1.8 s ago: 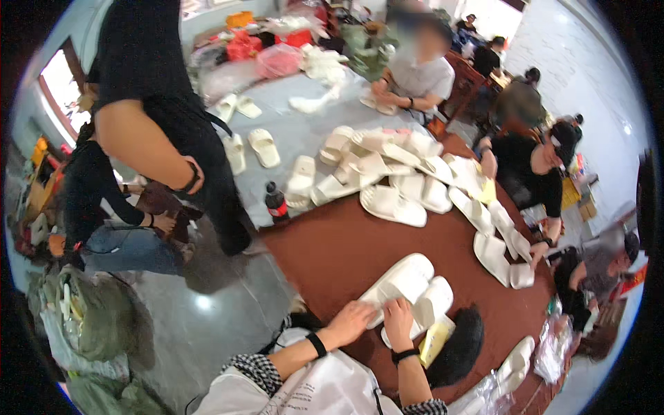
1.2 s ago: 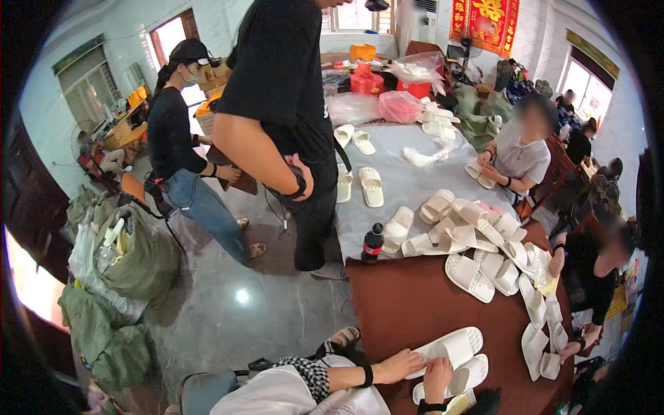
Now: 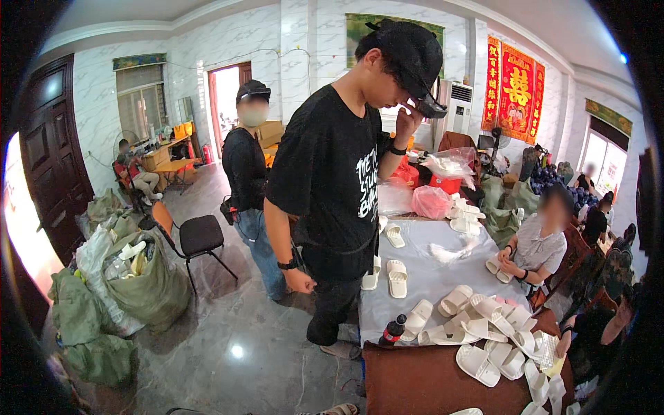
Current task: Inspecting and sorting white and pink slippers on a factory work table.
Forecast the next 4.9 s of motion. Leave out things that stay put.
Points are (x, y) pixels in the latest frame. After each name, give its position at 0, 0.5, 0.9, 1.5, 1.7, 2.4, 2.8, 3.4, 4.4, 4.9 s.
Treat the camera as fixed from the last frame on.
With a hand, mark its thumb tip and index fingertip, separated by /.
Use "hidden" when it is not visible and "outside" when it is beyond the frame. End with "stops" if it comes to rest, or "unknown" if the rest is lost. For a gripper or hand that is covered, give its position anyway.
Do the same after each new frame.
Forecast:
white slipper: (467, 412) outside outside outside outside outside outside outside outside outside

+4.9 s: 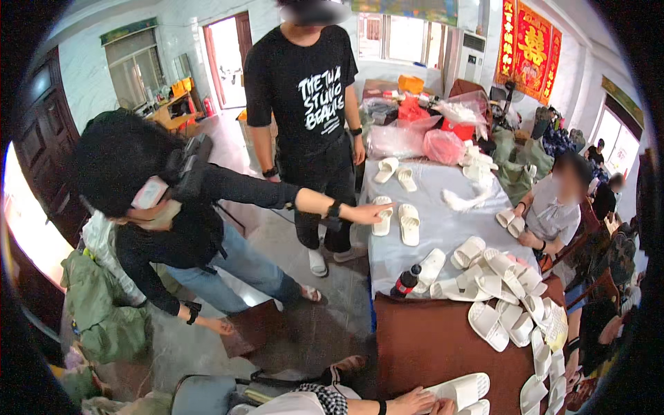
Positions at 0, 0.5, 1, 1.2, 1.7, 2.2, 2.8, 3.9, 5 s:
white slipper: (460, 392) (458, 390) (455, 385) (455, 395) (446, 390) stops
left hand: (425, 412)/(433, 404) (427, 411)/(434, 402) (425, 413)/(434, 403) (423, 413)/(424, 408) outside/(407, 411) outside/(415, 403) outside/(405, 404) outside/(383, 404) outside
right hand: (438, 403)/(442, 402) (437, 401)/(439, 401) (442, 400)/(444, 402) (442, 401)/(447, 401) (433, 401)/(446, 390) (433, 406)/(448, 395) (431, 403)/(446, 386) outside outside

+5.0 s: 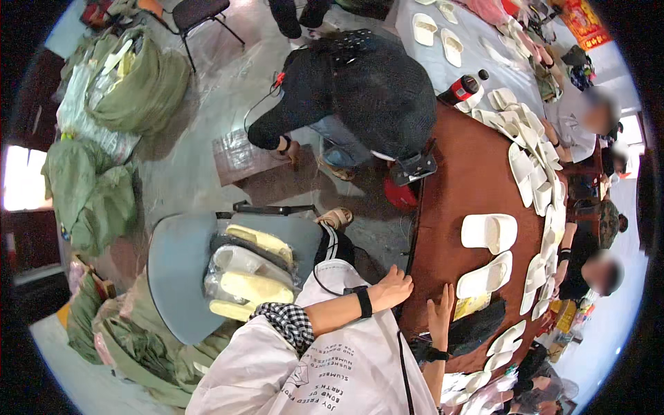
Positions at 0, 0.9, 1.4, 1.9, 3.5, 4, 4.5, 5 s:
left hand: (402, 292)/(404, 286) (381, 281)/(384, 267) (389, 236)/(388, 233) (394, 205)/(379, 203) (402, 228)/(400, 219) (389, 235)/(388, 231) (405, 259)/(404, 256) (412, 291)/(415, 289)
right hand: (429, 303)/(447, 284) (439, 297)/(454, 278) (439, 303)/(453, 290) (444, 295)/(459, 297) (450, 295)/(462, 292) (448, 294)/(458, 289) (470, 349)/(469, 343) (457, 378)/(460, 374)

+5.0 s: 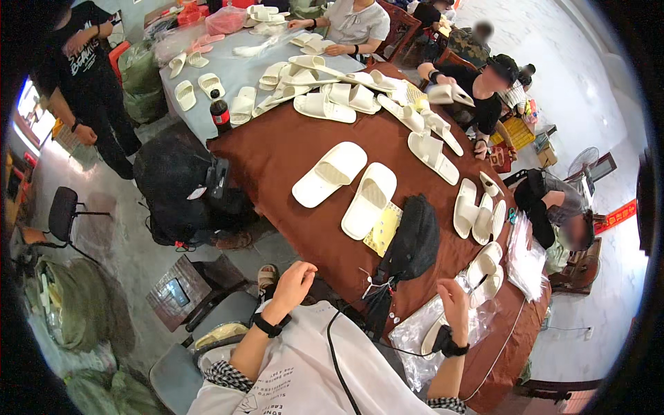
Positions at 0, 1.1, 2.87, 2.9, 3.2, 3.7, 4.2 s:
left hand: (312, 274)/(313, 270) (310, 267)/(314, 259) (355, 262)/(362, 238) (354, 259)/(359, 235) (352, 252)/(354, 229) (350, 249)/(354, 229) (352, 245)/(356, 232)
right hand: (441, 287)/(440, 282) (389, 246)/(390, 246) (366, 220)/(368, 219) stops

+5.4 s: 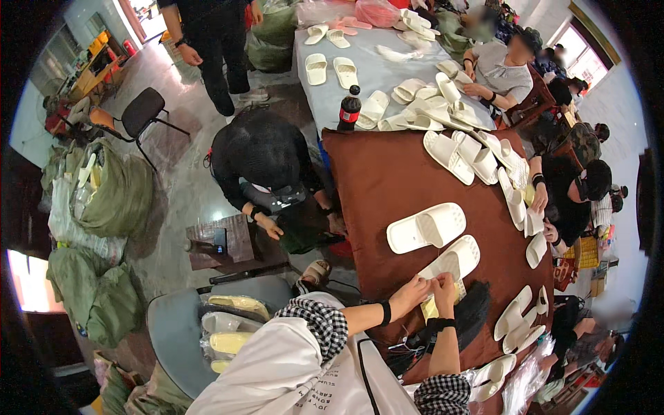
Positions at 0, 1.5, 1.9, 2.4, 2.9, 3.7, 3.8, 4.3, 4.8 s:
dark green bag with purple contents: (304, 225) (304, 225) (304, 225) (304, 225) (224, 231) (220, 205) (216, 200) (210, 200) (230, 251)
left hand: (416, 299)/(426, 287) (380, 274)/(384, 260) (271, 238)/(260, 214) (235, 253)/(222, 245) (237, 250)/(229, 251) (214, 230)/(206, 221) (208, 228)/(200, 219) (214, 238)/(204, 228) (230, 280)/(213, 273)
right hand: (434, 280)/(439, 279) (439, 278)/(443, 277) (447, 282)/(447, 281) (451, 288)/(454, 288) (449, 289)/(453, 293) (454, 287)/(457, 291) (454, 287)/(456, 290) (446, 283)/(448, 277) (378, 260)/(377, 255)

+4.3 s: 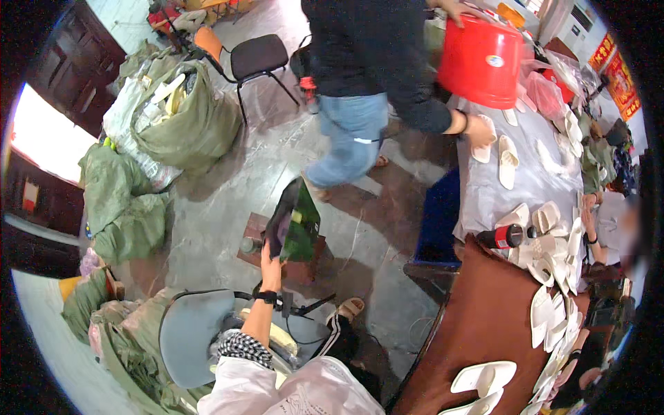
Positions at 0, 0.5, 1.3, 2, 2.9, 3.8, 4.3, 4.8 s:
white slipper: (475, 406) (475, 406) (475, 406) (475, 406) (475, 406) (475, 406) (474, 408) (461, 397)
dark green bag with purple contents: (295, 223) (288, 276) (282, 276) (289, 269) stops
left hand: (277, 257)/(270, 238) (269, 296)/(254, 279) (282, 291)/(265, 272) (282, 296)/(274, 279) (394, 309)/(403, 289) (460, 371)/(480, 364) (443, 374)/(462, 371) (432, 380)/(462, 373)
right hand: outside/(465, 411) (436, 395)/(437, 390) (394, 375)/(392, 372) (391, 373)/(390, 372) outside unknown

